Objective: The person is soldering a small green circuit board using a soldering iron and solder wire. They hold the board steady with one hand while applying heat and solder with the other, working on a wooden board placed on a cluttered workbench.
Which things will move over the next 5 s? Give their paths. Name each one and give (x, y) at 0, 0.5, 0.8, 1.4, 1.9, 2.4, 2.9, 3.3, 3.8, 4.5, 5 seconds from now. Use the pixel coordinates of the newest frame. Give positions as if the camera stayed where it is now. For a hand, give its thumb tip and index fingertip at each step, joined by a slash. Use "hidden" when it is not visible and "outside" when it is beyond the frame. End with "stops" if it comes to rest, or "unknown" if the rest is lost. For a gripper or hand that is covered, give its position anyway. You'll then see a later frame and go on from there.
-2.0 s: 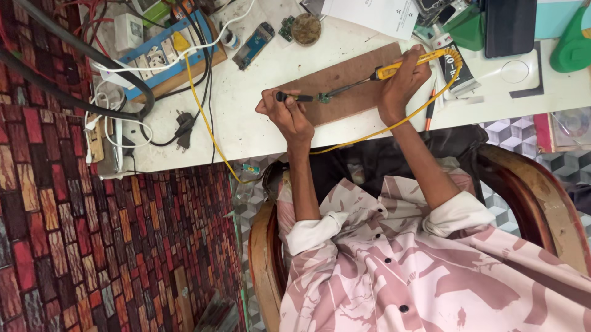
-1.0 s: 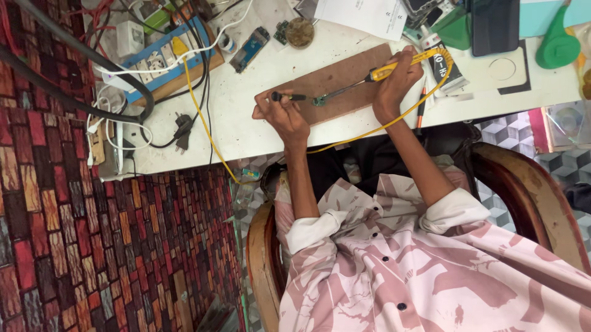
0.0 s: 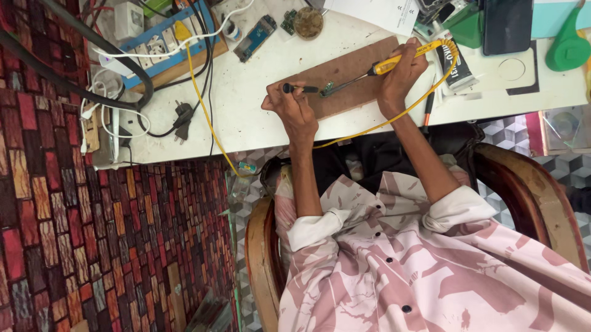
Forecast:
yellow soldering iron: (386, 65) (380, 68) (380, 70) (383, 69) (382, 71) (365, 74) (352, 69) (339, 57) (341, 53) (405, 64) (427, 81)
small black screwdriver: (302, 89) (297, 89) (297, 90) (298, 88) (297, 87) (295, 86) (292, 82) (292, 79) (291, 81) (281, 92) (303, 103)
small green circuit board: (327, 89) (323, 89) (323, 91) (323, 89) (323, 90) (322, 87) (321, 84) (320, 81) (320, 81) (315, 87) (318, 94)
left hand: (294, 87)/(300, 85) (293, 90)/(295, 90) (293, 91)/(296, 92) (293, 88)/(297, 88) (292, 89)/(296, 86) (290, 89)/(295, 84) (289, 84)/(294, 84) (290, 86)/(291, 83) (288, 83)/(291, 82) (272, 92)/(280, 90) (293, 104)/(298, 101)
right hand: (415, 38)/(395, 56) (408, 42)/(390, 60) (408, 42)/(394, 58) (413, 41)/(398, 58) (409, 46)/(396, 67) (381, 49)/(383, 71) (342, 57)/(361, 73) (318, 55)/(342, 63) (318, 57)/(342, 62) (432, 47)/(422, 66) (459, 68)/(442, 84)

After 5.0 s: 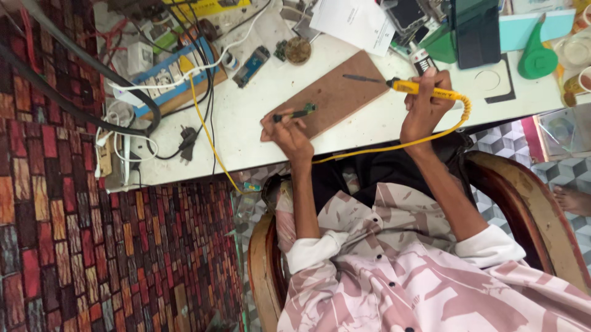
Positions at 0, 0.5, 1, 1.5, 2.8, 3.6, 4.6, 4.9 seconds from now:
yellow soldering iron: (404, 87) (385, 73) (386, 86) (389, 86) (341, 61) (390, 76) (380, 77) (379, 78)
small black screwdriver: (292, 115) (287, 115) (307, 111) (299, 108) (298, 105) (300, 104) (298, 97) (297, 98)
small green circuit board: (309, 108) (322, 113) (322, 113) (322, 113) (322, 113) (322, 113) (320, 106) (319, 106)
left hand: (281, 116)/(288, 113) (280, 113)/(288, 114) (299, 108)/(308, 109) (292, 102)/(301, 105) (295, 99)/(300, 103) (297, 98)/(302, 102) (296, 91)/(300, 95) (295, 92)/(300, 97)
right hand: (432, 72)/(419, 89) (413, 60)/(393, 69) (420, 64)/(391, 79) (426, 66)/(395, 82) (348, 51)/(339, 57) (429, 47)/(401, 68) (414, 43)/(392, 70) (413, 45)/(389, 71)

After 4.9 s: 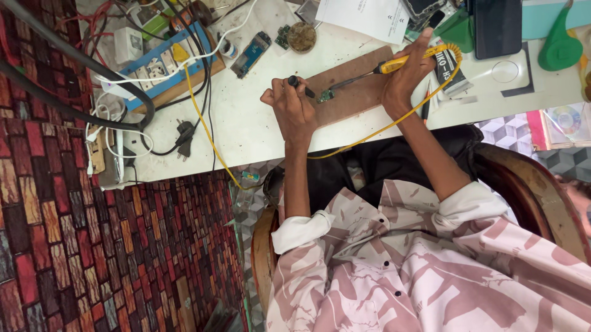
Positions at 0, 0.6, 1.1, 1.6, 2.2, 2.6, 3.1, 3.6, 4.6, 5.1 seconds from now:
yellow soldering iron: (392, 65) (391, 67) (391, 71) (374, 77) (357, 74) (341, 76) (340, 69) (346, 60) (390, 60) (367, 36)
small black screwdriver: (303, 89) (301, 89) (299, 89) (295, 91) (302, 94) (300, 93) (301, 92) (300, 91) (294, 99) (301, 93)
left hand: (301, 82)/(305, 87) (298, 83)/(302, 86) (295, 90)/(299, 87) (293, 94)/(297, 93) (299, 93)/(302, 95) (299, 94)/(300, 94) (299, 92)/(299, 92) (299, 91)/(298, 91) (290, 97)/(296, 93) (297, 93)/(304, 97)
right hand: (434, 29)/(404, 57) (431, 29)/(404, 59) (421, 35)/(403, 61) (387, 45)/(380, 65) (340, 70)/(351, 74) (323, 79)/(341, 73) (314, 84)/(338, 79) (318, 58)/(340, 63) (408, 42)/(395, 57) (383, 22)/(367, 24)

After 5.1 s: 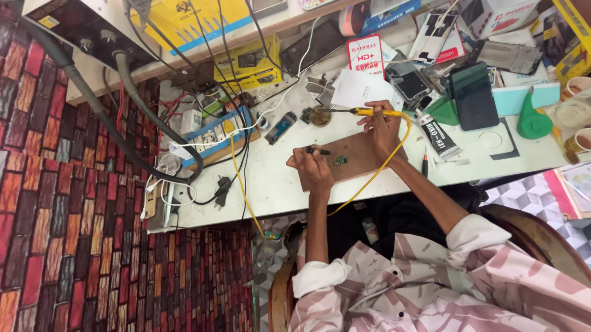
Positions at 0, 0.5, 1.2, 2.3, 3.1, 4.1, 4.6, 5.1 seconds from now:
yellow soldering iron: (366, 112) (353, 110) (380, 106) (392, 121) (391, 127) (384, 128) stops
small black screwdriver: (318, 151) (309, 148) (310, 152) (309, 144) (310, 144) (312, 143) (312, 143) (305, 146)
small green circuit board: (339, 161) (339, 161) (338, 155) (335, 149) stops
left hand: (314, 151)/(320, 155) (304, 144)/(314, 147) (300, 148)/(310, 150) (301, 141)/(309, 143) (303, 141)/(311, 142) (307, 141)/(313, 142) (308, 143)/(314, 143) (298, 142)/(307, 146)
right hand: (376, 102)/(366, 104) (357, 104)/(349, 100) (404, 93)/(383, 102) (417, 102)/(400, 121) (417, 105)/(400, 121) (408, 107)/(391, 128) (405, 111)/(389, 128) (404, 110)/(385, 127)

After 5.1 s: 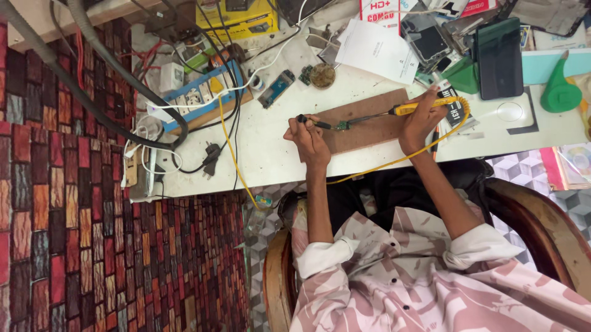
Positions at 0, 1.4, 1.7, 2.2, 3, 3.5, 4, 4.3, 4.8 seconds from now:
yellow soldering iron: (405, 109) (396, 113) (383, 114) (370, 105) (370, 101) (371, 101) (370, 119) (378, 119) (394, 88)
small black screwdriver: (315, 123) (314, 129) (314, 130) (316, 131) (317, 129) (316, 127) (325, 133) (313, 135) (316, 126)
left hand: (307, 118)/(316, 122) (308, 125)/(317, 126) (308, 128)/(318, 128) (309, 129)/(319, 128) (311, 128)/(320, 129) (312, 127)/(319, 127) (319, 133)/(327, 132) (307, 132)/(316, 133) (310, 124)/(318, 125)
right hand: (436, 86)/(409, 104) (418, 89)/(407, 110) (396, 89)/(396, 108) (352, 107)/(365, 106) (346, 108)/(363, 109) (349, 103)/(370, 104) (350, 113)/(365, 118) (364, 108)/(371, 115) (393, 82)/(395, 83)

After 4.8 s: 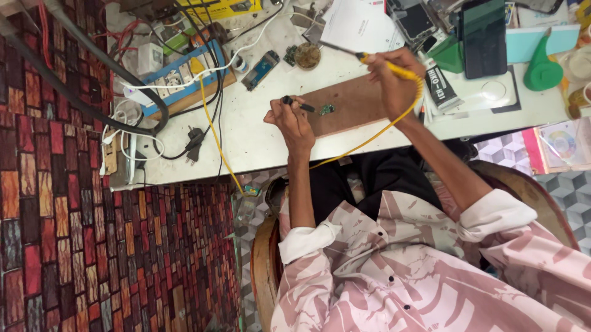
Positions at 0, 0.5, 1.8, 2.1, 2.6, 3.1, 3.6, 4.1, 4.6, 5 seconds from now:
yellow soldering iron: (377, 63) (355, 49) (349, 54) (378, 63) (381, 63) (377, 64) (378, 65) (375, 65) (381, 69) (386, 78)
left hand: (293, 102)/(302, 104) (292, 101)/(299, 105) (286, 99)/(295, 106) (283, 100)/(292, 105) (285, 103)/(295, 104) (287, 101)/(296, 103) (286, 101)/(295, 101) (283, 101)/(291, 103) stops
right hand: (376, 56)/(378, 58) (357, 45)/(353, 42) (348, 50)/(344, 49) (378, 65)/(377, 55) (385, 62)/(378, 55) (384, 62)/(374, 60) (387, 58)/(376, 57) (384, 61)/(373, 61) (394, 59)/(385, 65) (396, 64)/(392, 78)

